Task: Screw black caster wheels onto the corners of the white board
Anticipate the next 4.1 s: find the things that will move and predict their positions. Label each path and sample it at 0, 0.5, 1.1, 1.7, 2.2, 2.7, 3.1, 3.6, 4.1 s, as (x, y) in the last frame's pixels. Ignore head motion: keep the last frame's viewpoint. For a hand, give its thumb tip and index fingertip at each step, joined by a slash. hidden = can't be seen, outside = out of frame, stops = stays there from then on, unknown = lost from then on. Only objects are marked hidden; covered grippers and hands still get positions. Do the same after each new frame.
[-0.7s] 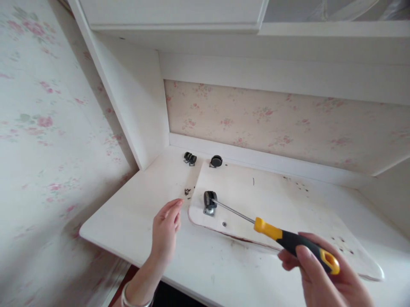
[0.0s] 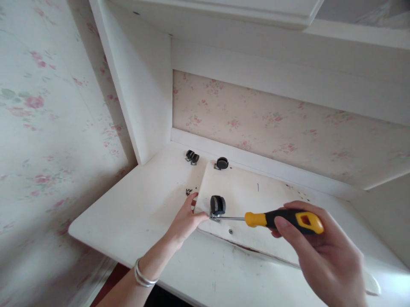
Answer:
yellow and black screwdriver: (269, 220) (262, 216) (232, 196) (233, 203) (235, 198) (226, 191) (228, 192) stops
left hand: (208, 215)/(203, 195) (209, 216)/(205, 197) (210, 216)/(208, 199) (208, 213)/(207, 204) (230, 205)/(220, 194) (228, 200)/(222, 197) (229, 205)/(225, 192) (232, 209)/(224, 193) (234, 206)/(224, 199)
right hand: (277, 215)/(285, 207) (267, 213)/(273, 202) (243, 195)/(232, 168) (223, 184)/(255, 194) (235, 178)/(250, 187) (241, 193)/(233, 188) (236, 188)/(238, 184) (233, 183)/(246, 183) (237, 191)/(242, 186)

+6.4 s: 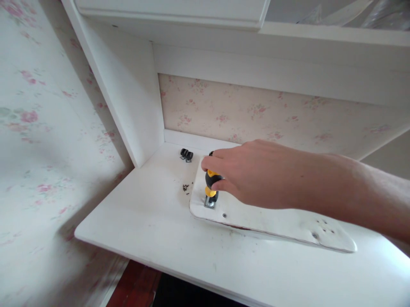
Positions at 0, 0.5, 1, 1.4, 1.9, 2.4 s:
yellow and black screwdriver: (211, 183) (211, 184) (210, 182) (210, 177) (216, 177) (219, 172)
right hand: (215, 184)/(215, 176) (211, 184)/(212, 177) (209, 183)/(213, 175) (202, 177)/(213, 168) (207, 180)/(220, 166) (219, 170)/(221, 155)

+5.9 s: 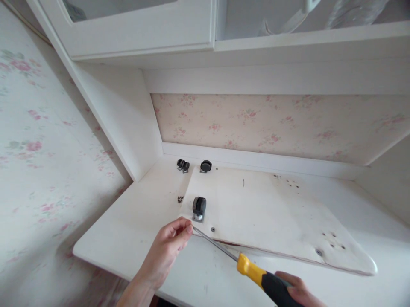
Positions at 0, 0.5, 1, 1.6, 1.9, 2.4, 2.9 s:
yellow and black screwdriver: hidden hidden (282, 248) (254, 214) (246, 203) (225, 195) (208, 194)
small dark screw: (193, 227) (187, 223) (212, 214) (204, 202) (206, 213) (196, 218) hidden
left hand: (193, 226)/(191, 235) (186, 221)/(186, 231) (193, 231)/(195, 232) (197, 239)/(201, 229) (197, 237)/(201, 225) (201, 240)/(199, 225) (192, 239)/(199, 224)

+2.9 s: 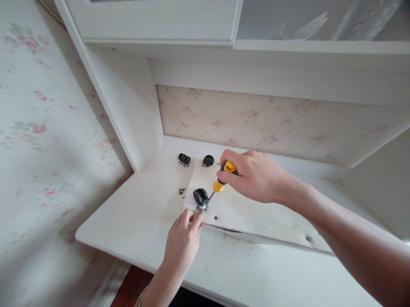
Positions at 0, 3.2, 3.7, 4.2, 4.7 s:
yellow and black screwdriver: (220, 182) (218, 179) (217, 174) (214, 174) (215, 177)
left hand: (197, 225)/(204, 212) (273, 297)/(285, 296) (200, 236)/(206, 220) (195, 225)/(205, 213) (191, 224)/(204, 214)
right hand: (222, 171)/(224, 169) (218, 172)/(219, 162) (212, 166)/(218, 156) (210, 165)/(216, 160) (207, 164)/(220, 162)

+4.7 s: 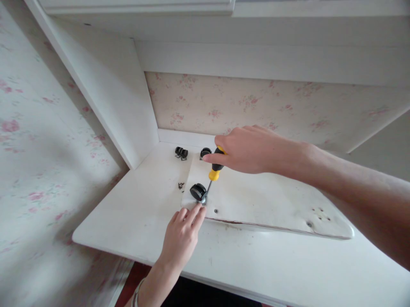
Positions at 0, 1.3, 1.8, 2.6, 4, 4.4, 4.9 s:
right hand: (206, 157)/(220, 154) (214, 156)/(224, 153) (213, 158)/(223, 151) (217, 160)/(219, 152) (209, 162)/(227, 156) (218, 163)/(220, 156) (216, 162)/(229, 158)

